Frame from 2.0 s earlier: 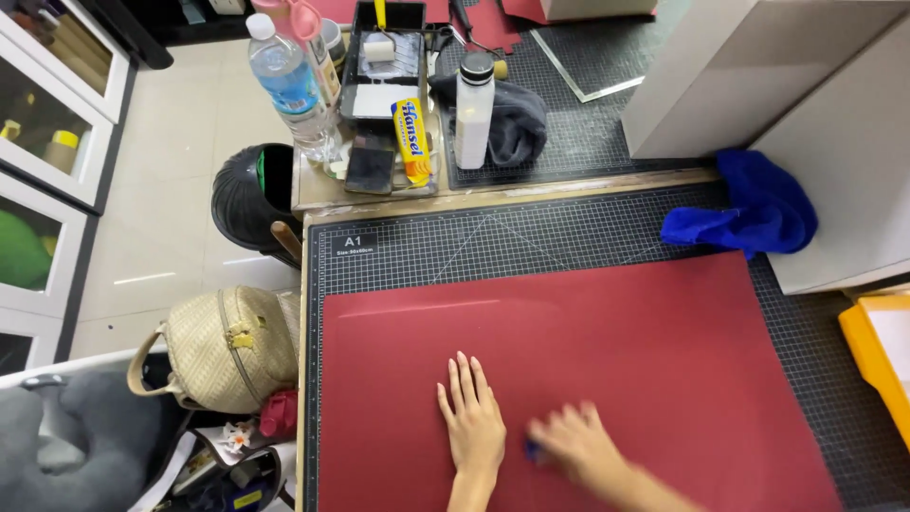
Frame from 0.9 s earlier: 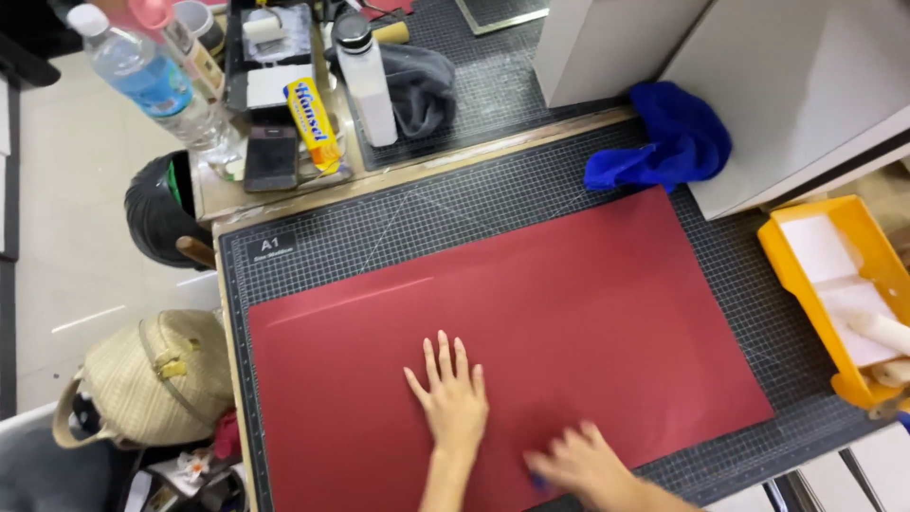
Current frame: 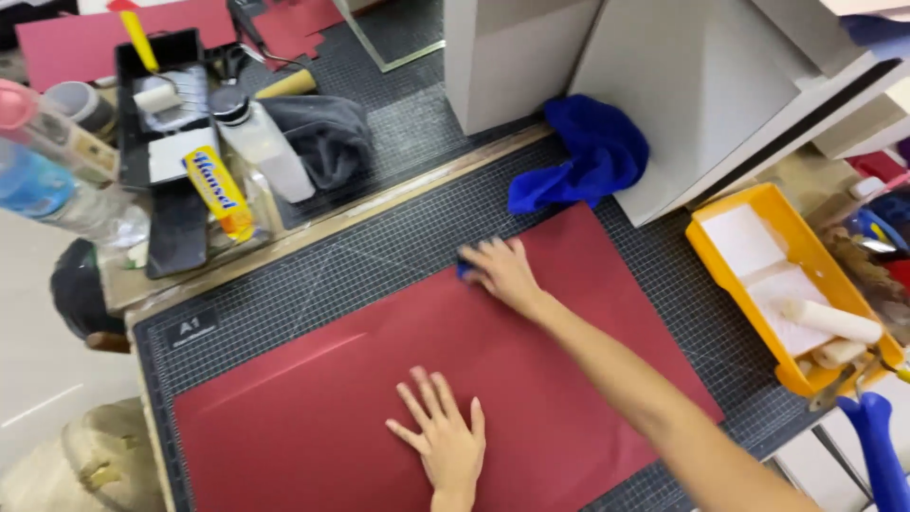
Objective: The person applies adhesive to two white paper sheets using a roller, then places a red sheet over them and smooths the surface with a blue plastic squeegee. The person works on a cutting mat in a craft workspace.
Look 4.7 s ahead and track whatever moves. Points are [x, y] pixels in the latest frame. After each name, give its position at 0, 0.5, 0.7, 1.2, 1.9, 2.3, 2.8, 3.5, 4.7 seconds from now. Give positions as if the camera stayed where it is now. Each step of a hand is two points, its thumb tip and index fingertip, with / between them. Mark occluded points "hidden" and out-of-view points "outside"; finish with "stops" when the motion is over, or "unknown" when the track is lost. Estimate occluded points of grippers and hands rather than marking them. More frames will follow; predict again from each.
blue plastic squeegee: [466, 267] [525, 332] [505, 249] [583, 369] [428, 286] [465, 284] [309, 364] [313, 361] [413, 431]
left hand: [476, 406]/[438, 377] [496, 402]/[463, 360] [499, 403]/[465, 362] [499, 405]/[467, 363] [422, 394]/[388, 354] [342, 439]/[307, 403] [336, 441]/[296, 408] [338, 444]/[295, 408] [340, 444]/[302, 408]
right hand: [471, 291]/[465, 265] [540, 334]/[522, 314] [509, 265]/[500, 243] [592, 366]/[573, 351] [427, 296]/[438, 271] [444, 292]/[467, 271] [308, 364]/[320, 335] [304, 372]/[312, 346] [441, 425]/[437, 391]

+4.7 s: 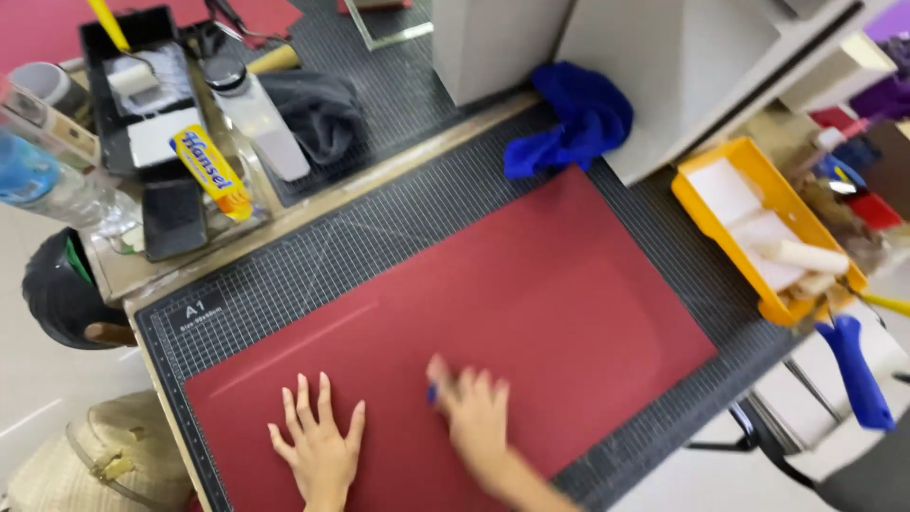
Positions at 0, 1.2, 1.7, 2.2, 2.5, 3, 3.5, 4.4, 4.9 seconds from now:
blue plastic squeegee: [434, 391] [695, 342] [563, 201] [600, 224] [672, 312] [654, 361] [543, 194] [399, 285] [360, 304]
left hand: [363, 411]/[322, 380] [388, 391]/[349, 372] [610, 353]/[589, 302] [617, 347]/[592, 300] [615, 350]/[591, 304] [618, 352]/[595, 304] [613, 356]/[590, 303] [609, 346]/[591, 315] [564, 402]/[548, 371]
right hand: [459, 384]/[454, 351] [685, 350]/[710, 324] [561, 212]/[564, 187] [594, 231]/[603, 201] [669, 322]/[673, 291] [657, 366]/[648, 349] [546, 204]/[537, 186] [405, 289]/[384, 272] [370, 312]/[348, 288]

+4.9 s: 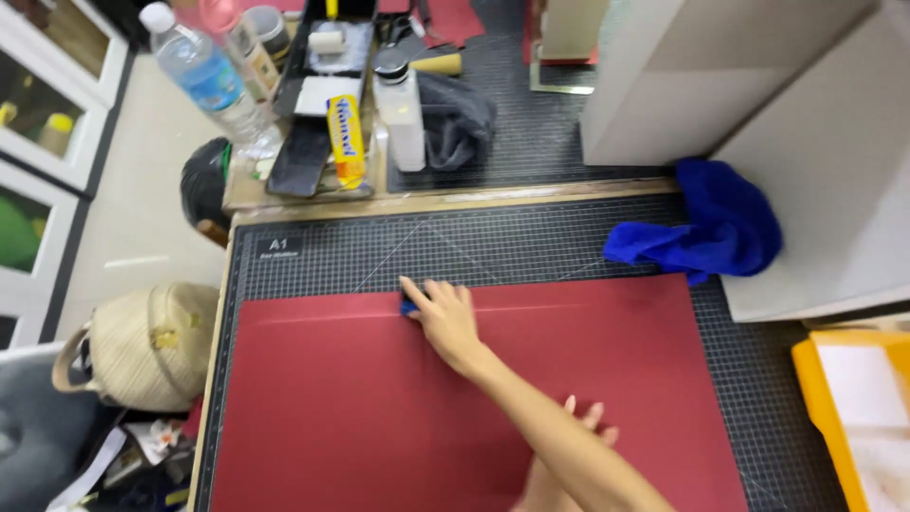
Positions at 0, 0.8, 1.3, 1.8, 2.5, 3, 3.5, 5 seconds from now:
blue plastic squeegee: [409, 303] [566, 304] [490, 340] [496, 332] [486, 330] [487, 337] [493, 324] [438, 429]
left hand: [557, 506]/[556, 464] [445, 383]/[433, 336] [443, 380]/[427, 333] [443, 381]/[427, 334] [445, 380]/[429, 334] [445, 381]/[429, 334] [447, 379]/[431, 333] [390, 372]/[391, 341]
right hand: [415, 315]/[407, 284] [563, 312]/[573, 289] [494, 344]/[488, 318] [494, 335]/[492, 308] [486, 334]/[481, 307] [488, 344]/[483, 317] [492, 334]/[488, 307] [453, 432]/[432, 409]

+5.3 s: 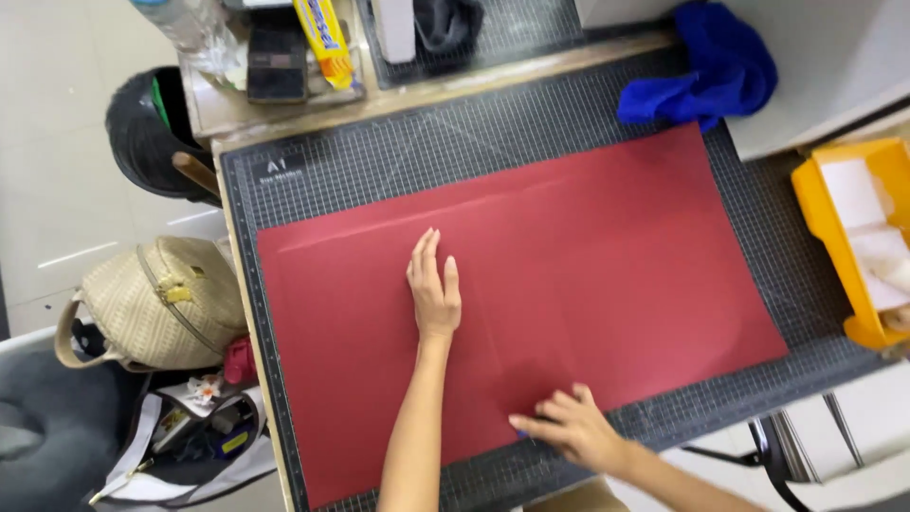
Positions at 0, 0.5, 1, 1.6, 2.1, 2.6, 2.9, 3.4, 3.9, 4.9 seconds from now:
blue plastic squeegee: [525, 430] [523, 398] [469, 220] [537, 173] [532, 200] [533, 201] [532, 208] [511, 187] [490, 298] [506, 412]
left hand: [449, 258]/[439, 231] [456, 261]/[453, 234] [453, 261]/[451, 233] [488, 266]/[477, 228] [488, 265]/[478, 228] [488, 265]/[478, 228] [490, 264]/[479, 227] [489, 266]/[478, 229] [450, 264]/[450, 239] [463, 265]/[465, 240]
right hand: [534, 427]/[513, 416] [534, 386]/[510, 372] [479, 228]/[468, 204] [542, 184]/[531, 159] [544, 207]/[527, 185] [534, 201]/[526, 176] [534, 206]/[526, 182] [518, 198]/[505, 174] [502, 295]/[484, 283] [507, 441]/[507, 412]

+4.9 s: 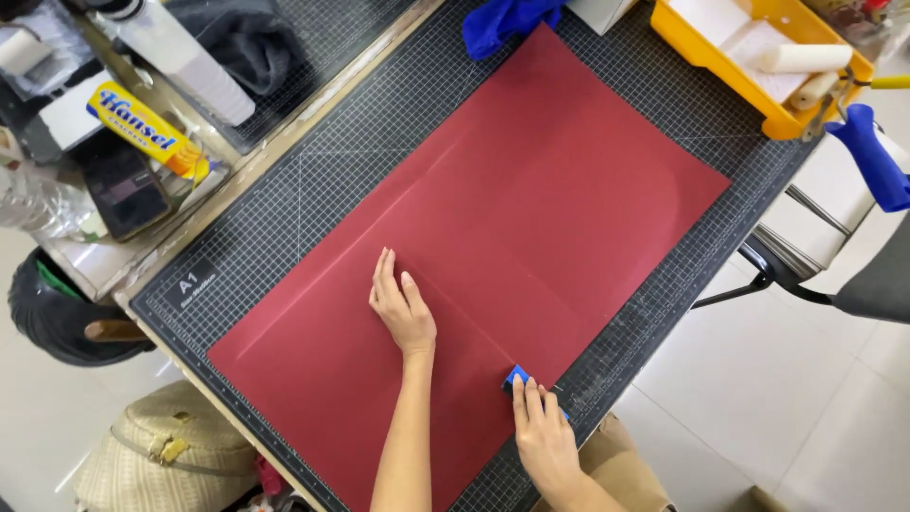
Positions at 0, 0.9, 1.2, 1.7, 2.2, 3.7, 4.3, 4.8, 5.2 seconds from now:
blue plastic squeegee: [519, 380] [437, 309] [381, 257] [441, 264] [581, 309] [477, 180] [566, 330] [472, 243] [395, 168]
left hand: [402, 278]/[392, 253] [342, 306]/[337, 276] [304, 323]/[321, 280] [371, 289]/[362, 265] [485, 289]/[447, 259] [483, 292]/[443, 260] [487, 291]/[448, 261] [478, 297]/[447, 262] [479, 295]/[445, 264]
right hand: [534, 404]/[519, 379] [450, 328]/[440, 306] [377, 275]/[379, 261] [462, 277]/[450, 251] [576, 321]/[591, 306] [477, 192]/[479, 170] [587, 367]/[571, 331] [466, 274]/[472, 249] [411, 189]/[403, 191]

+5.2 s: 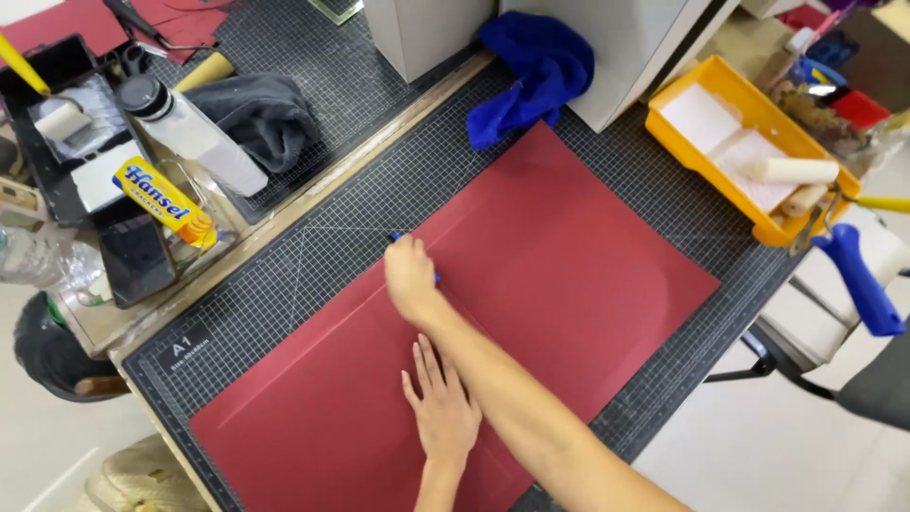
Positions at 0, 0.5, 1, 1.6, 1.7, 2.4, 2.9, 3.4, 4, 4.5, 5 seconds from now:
blue plastic squeegee: [401, 240] [465, 278] [526, 182] [512, 188] [471, 247] [502, 193] [455, 232] [500, 180] [567, 166] [677, 268] [692, 279]
left hand: [471, 377]/[440, 344] [474, 373]/[436, 340] [472, 371]/[433, 337] [475, 372]/[433, 338] [474, 372]/[433, 338] [476, 374]/[434, 339] [476, 372]/[434, 337] [476, 374]/[436, 340] [475, 371]/[438, 336] [479, 371]/[444, 337] [540, 343]/[518, 300]
right hand: [415, 261]/[407, 262] [474, 287]/[466, 267] [521, 200]/[533, 172] [505, 210]/[517, 174] [479, 243]/[480, 211] [497, 209]/[512, 179] [460, 236]/[454, 209] [499, 190]/[502, 168] [562, 170]/[567, 141] [673, 273]/[676, 243] [694, 283]/[687, 251]

